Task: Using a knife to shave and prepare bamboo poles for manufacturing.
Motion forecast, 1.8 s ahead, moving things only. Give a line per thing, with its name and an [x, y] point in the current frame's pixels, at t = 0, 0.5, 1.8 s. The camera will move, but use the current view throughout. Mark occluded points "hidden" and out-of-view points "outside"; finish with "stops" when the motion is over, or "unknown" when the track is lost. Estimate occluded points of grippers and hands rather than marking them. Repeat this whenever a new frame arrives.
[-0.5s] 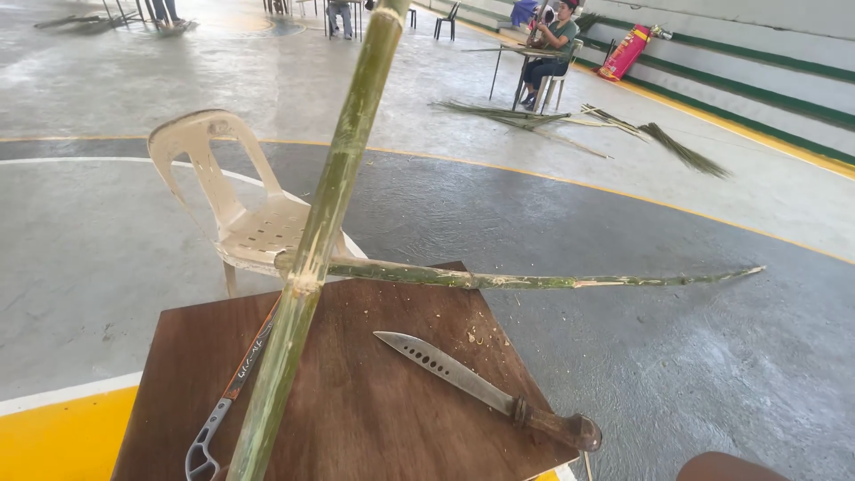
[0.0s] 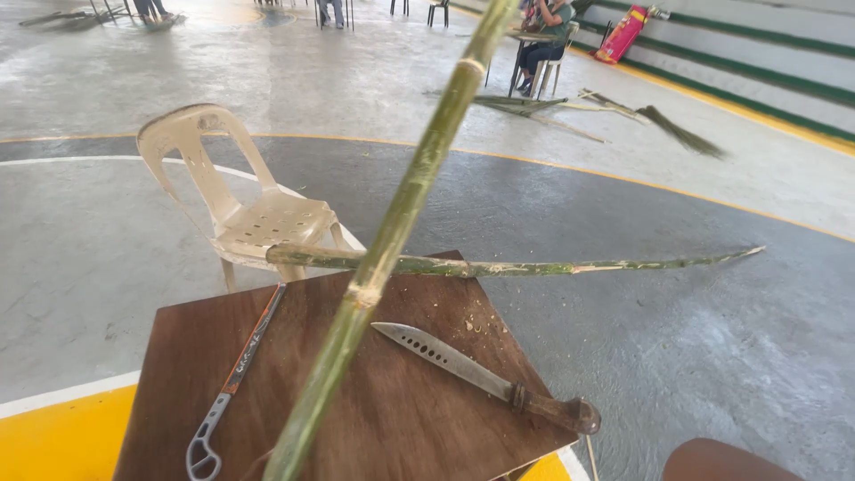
large knife with wooden handle: [489, 382] [484, 383] [512, 367]

